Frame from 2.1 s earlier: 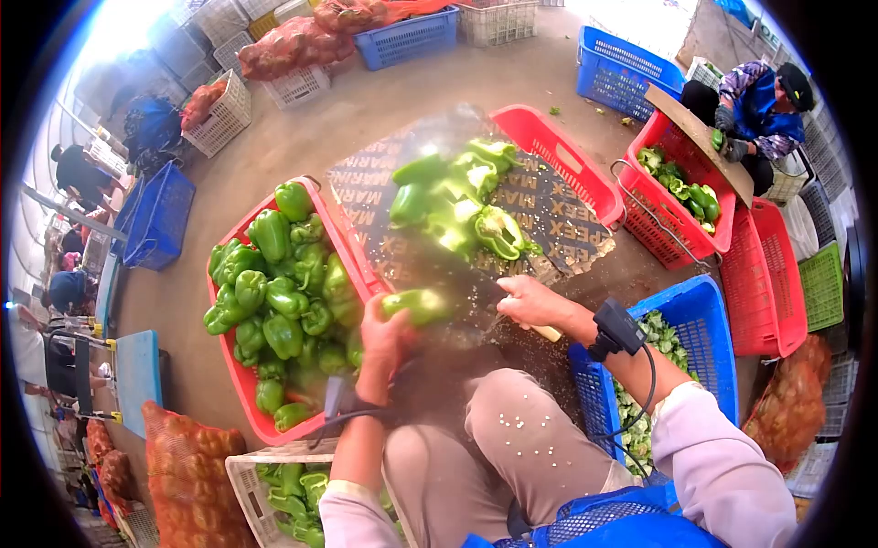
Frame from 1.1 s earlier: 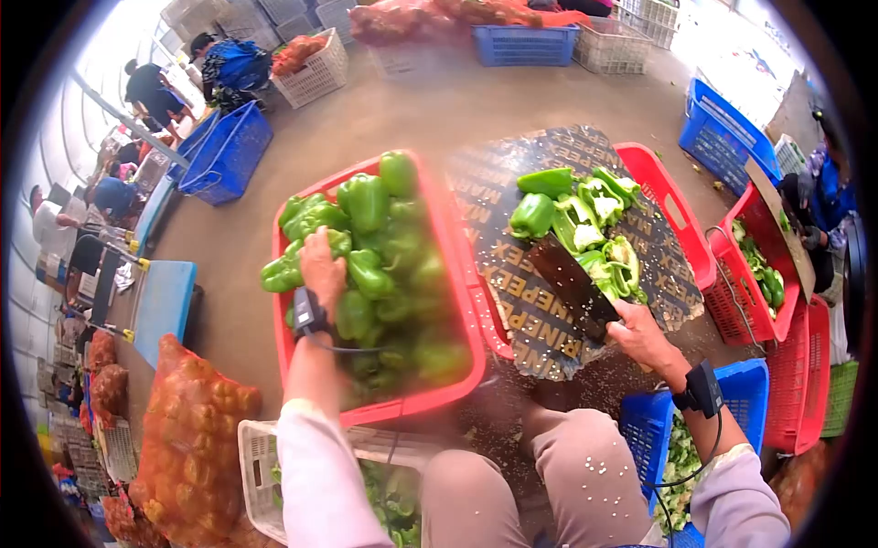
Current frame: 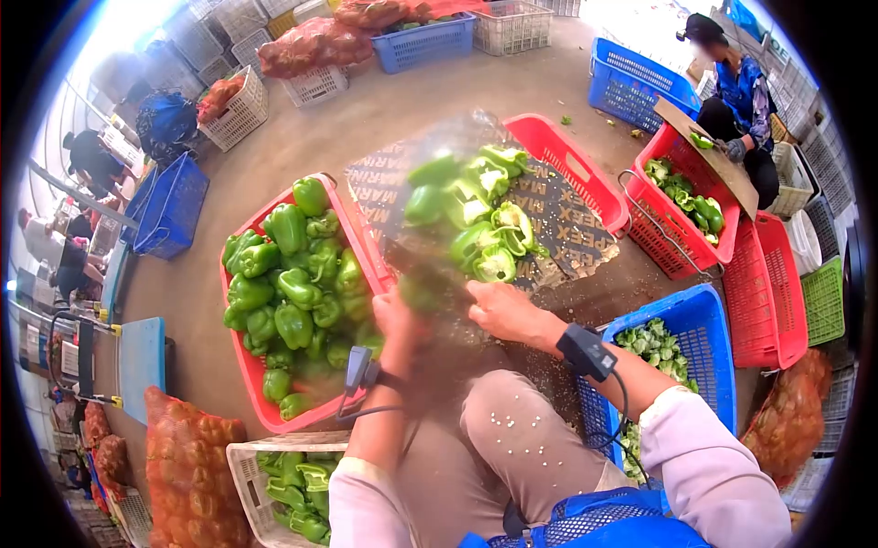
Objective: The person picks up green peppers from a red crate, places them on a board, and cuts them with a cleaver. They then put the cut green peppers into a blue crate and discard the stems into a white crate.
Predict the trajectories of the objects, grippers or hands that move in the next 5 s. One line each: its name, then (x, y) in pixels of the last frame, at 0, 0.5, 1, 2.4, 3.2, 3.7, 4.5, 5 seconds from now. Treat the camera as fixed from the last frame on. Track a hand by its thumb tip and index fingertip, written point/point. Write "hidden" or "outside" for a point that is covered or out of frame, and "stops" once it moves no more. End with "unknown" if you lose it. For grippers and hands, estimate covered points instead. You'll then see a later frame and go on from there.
cleaver with wooden handle: (442, 278) (445, 275) (463, 278) (491, 198) (441, 275) (449, 257) (466, 272) (479, 268)
green bell pepper: (421, 289) (408, 291) (420, 307) (476, 261) (310, 525) hidden hidden hidden
green bell pepper: hidden hidden hidden hidden hidden (355, 312) (312, 307) (437, 271)
left hand: (390, 281)/(394, 294) (410, 289)/(406, 278) (396, 304)/(415, 291) (469, 249)/(454, 222) (307, 530)/(301, 524) (371, 327)/(348, 325) (305, 310)/(305, 299) (428, 270)/(431, 271)
right hand: (476, 307)/(477, 301) (473, 298)/(467, 296) (495, 296)/(487, 291) (491, 246)/(489, 225) (463, 306)/(462, 301) (473, 299)/(471, 294) (501, 298)/(502, 292) (516, 300)/(515, 293)

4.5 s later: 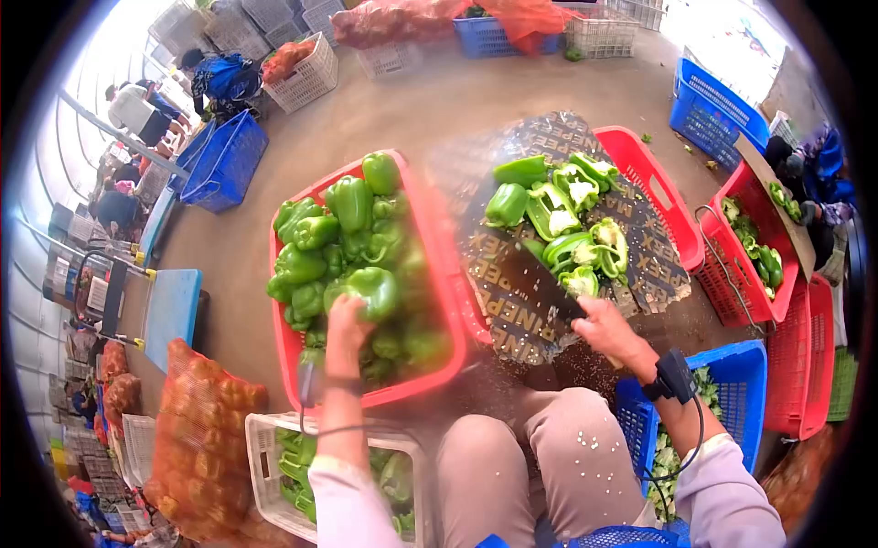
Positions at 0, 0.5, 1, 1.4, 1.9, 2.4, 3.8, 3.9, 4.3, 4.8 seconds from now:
cleaver with wooden handle: (546, 288) (565, 290) (552, 289) (520, 256) (546, 286) (572, 262) (567, 300) (567, 298) (550, 304) (553, 273)
green bell pepper: (369, 293) (518, 283) (518, 278) (516, 276) (474, 295) (339, 446) hidden hidden hidden hidden
green bell pepper: (343, 306) (343, 306) (343, 306) (343, 306) (343, 306) (343, 306) (530, 298) (528, 292) (536, 285) (453, 355)
left hand: (362, 296)/(362, 283) (513, 282)/(511, 281) (512, 267)/(504, 275) (524, 286)/(508, 269) (427, 299)/(449, 293) (320, 435)/(319, 430) (509, 265)/(506, 275) (506, 263)/(501, 274) (522, 268)/(508, 267) (434, 362)/(426, 341)
right hand: (578, 323)/(579, 316) (595, 331)/(594, 321) (582, 326)/(586, 317) (558, 300)/(558, 295) (568, 318)/(553, 298) (587, 307)/(586, 295) (590, 350)/(598, 338) (600, 349)/(606, 339) (576, 344)/(580, 336) (585, 302)/(577, 292)

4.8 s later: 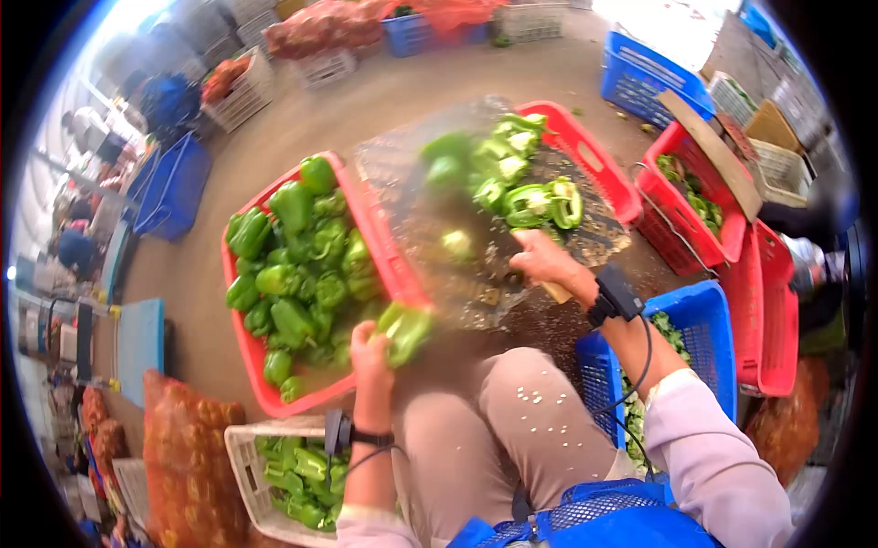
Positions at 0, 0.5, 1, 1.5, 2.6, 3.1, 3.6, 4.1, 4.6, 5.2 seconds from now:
cleaver with wooden handle: (483, 238) (459, 247) (484, 252) (472, 275) (459, 242) (441, 242) (494, 250) (533, 246) (501, 269) (462, 263)
green bell pepper: hidden (286, 320) (408, 286) (442, 276) (324, 449) hidden hidden hidden hidden hidden
green bell pepper: hidden hidden hidden hidden (318, 295) (322, 282) (443, 276) (481, 269) (462, 271) (465, 276)
left hand: (385, 339)/(375, 322) (289, 307)/(257, 320) (421, 310)/(385, 264) (459, 295)/(435, 254) (318, 448)/(300, 436) (326, 284)/(319, 286) (423, 269)/(443, 262) (475, 279)/(459, 240) (472, 285)/(439, 254) (466, 286)/(448, 271)
right hand: (517, 260)/(509, 252) (494, 287)/(489, 278) (513, 288)/(511, 279) (513, 311)/(519, 300) (497, 288)/(494, 282) (481, 268)/(476, 262) (531, 304)/(536, 292) (554, 293)/(556, 287) (539, 314)/(543, 303) (503, 298)/(504, 289)

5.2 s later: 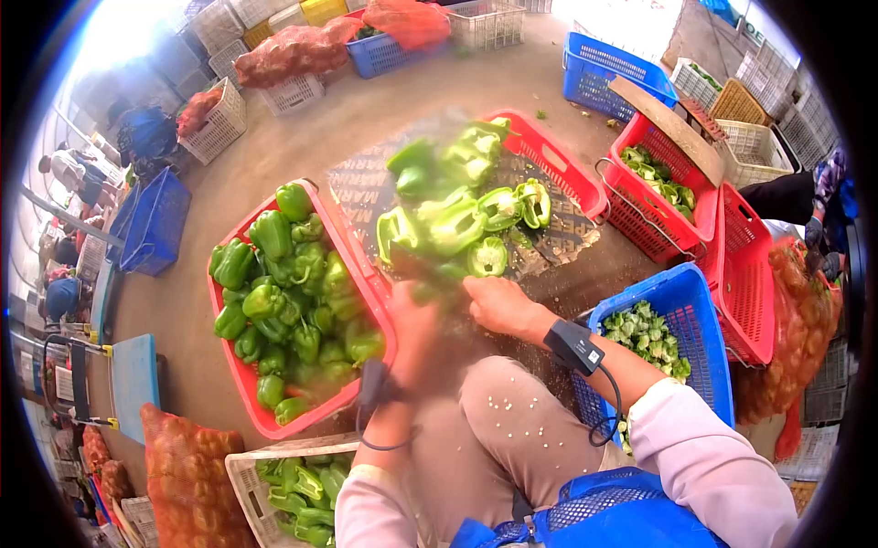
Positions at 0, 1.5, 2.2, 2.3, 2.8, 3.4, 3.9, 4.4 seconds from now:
cleaver with wooden handle: (432, 274) (454, 280) (452, 293) (451, 291) (426, 278) (439, 247) (432, 264) (452, 244)
green bell pepper: hidden (309, 393) (309, 393) (309, 393) (309, 393) (309, 393) (296, 349) (445, 285)
left hand: (438, 295)/(420, 283) (424, 288)/(401, 277) (446, 302)/(410, 299) (444, 303)/(410, 299) (418, 308)/(405, 297) (296, 447)/(279, 437) (314, 348)/(269, 333) (432, 299)/(427, 269)
right hand: (475, 303)/(476, 295) (489, 301)/(485, 293) (499, 323)/(500, 311) (499, 322)/(499, 312) (467, 296)/(460, 290) (473, 287)/(471, 280) (475, 274)/(465, 268) (494, 276)/(486, 264)

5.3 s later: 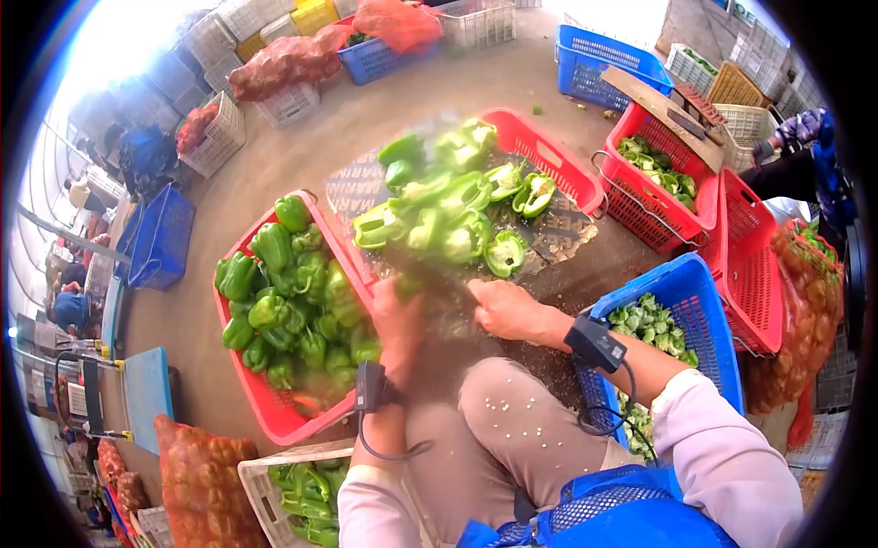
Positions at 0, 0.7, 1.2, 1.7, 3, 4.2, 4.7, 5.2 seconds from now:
cleaver with wooden handle: (436, 278) (454, 281) (418, 291) (426, 278) (423, 288) (429, 293) (434, 268) (444, 280)
green bell pepper: hidden hidden (307, 382) (336, 346) (398, 318) hidden hidden hidden
green bell pepper: hidden hidden hidden hidden hidden (371, 351) (364, 351) (341, 339)
left hand: (424, 296)/(401, 277) (326, 366)/(331, 361) (311, 386)/(305, 396) (343, 363)/(312, 338) (389, 322)/(380, 313) (386, 359)/(374, 342) (376, 354)/(356, 350) (333, 356)/(318, 339)
right hand: (479, 309)/(476, 300) (486, 304)/(480, 302) (460, 314)/(454, 306) (467, 298)/(464, 289) (458, 314)/(450, 311) (475, 297)/(471, 291) (477, 285)/(473, 278) (482, 301)/(474, 294)

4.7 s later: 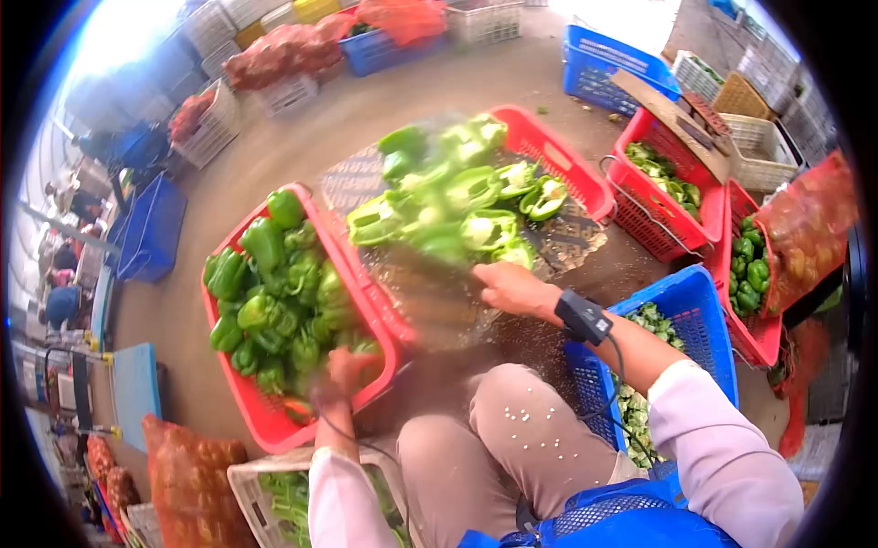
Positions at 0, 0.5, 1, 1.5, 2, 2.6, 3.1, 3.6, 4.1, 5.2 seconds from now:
cleaver with wooden handle: (439, 274) (450, 287) (434, 272) (439, 305) (451, 283) (441, 292) (448, 287) (440, 304) (434, 318) (425, 272)
green bell pepper: (359, 356) (336, 345) (408, 302) (405, 296) (331, 346) hidden hidden hidden hidden hidden
green bell pepper: hidden (332, 287) (332, 287) (332, 287) (332, 287) (328, 294) (338, 318) (407, 322) (402, 318) hidden
left hand: (372, 360)/(351, 355) (328, 363)/(312, 344) (409, 324)/(391, 303) (405, 307)/(379, 292) (303, 365)/(319, 336) (324, 280)/(305, 296) (359, 340)/(336, 318) (430, 339)/(383, 304) (420, 328)/(376, 306) (266, 320)/(254, 289)
right hand: (484, 293)/(481, 285) (490, 311)/(481, 303) (492, 315)/(493, 301) (482, 337)/(482, 327) (489, 313)/(475, 310) (484, 310)/(483, 301) (491, 317)/(495, 309) (484, 337)/(486, 323) (473, 350)/(478, 338) (469, 296)/(467, 288)

